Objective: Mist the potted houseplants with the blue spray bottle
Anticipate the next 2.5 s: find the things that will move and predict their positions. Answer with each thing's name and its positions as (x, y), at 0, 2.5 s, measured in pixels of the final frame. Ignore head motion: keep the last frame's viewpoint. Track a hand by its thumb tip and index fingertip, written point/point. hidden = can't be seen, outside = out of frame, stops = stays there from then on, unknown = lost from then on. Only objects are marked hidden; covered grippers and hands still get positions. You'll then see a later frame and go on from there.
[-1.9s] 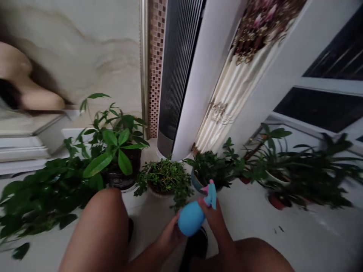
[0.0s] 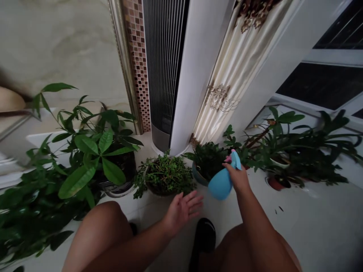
blue spray bottle: (223, 181) (243, 213)
left hand: (185, 192)/(197, 193) (186, 203)/(190, 205)
right hand: (226, 163)/(227, 158) (239, 183)/(237, 182)

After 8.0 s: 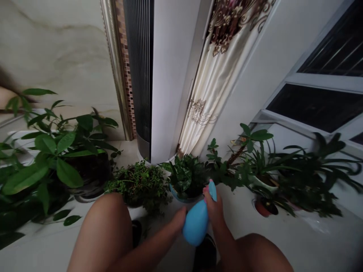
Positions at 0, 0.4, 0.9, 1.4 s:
blue spray bottle: (198, 218) (229, 190) (234, 195) (232, 188)
left hand: (189, 205)/(191, 211) (217, 190)/(218, 191) (227, 196)/(227, 200) (220, 192)/(220, 190)
right hand: (206, 189)/(209, 183) (237, 168)/(241, 166) (239, 172)/(241, 173) (243, 168)/(242, 165)

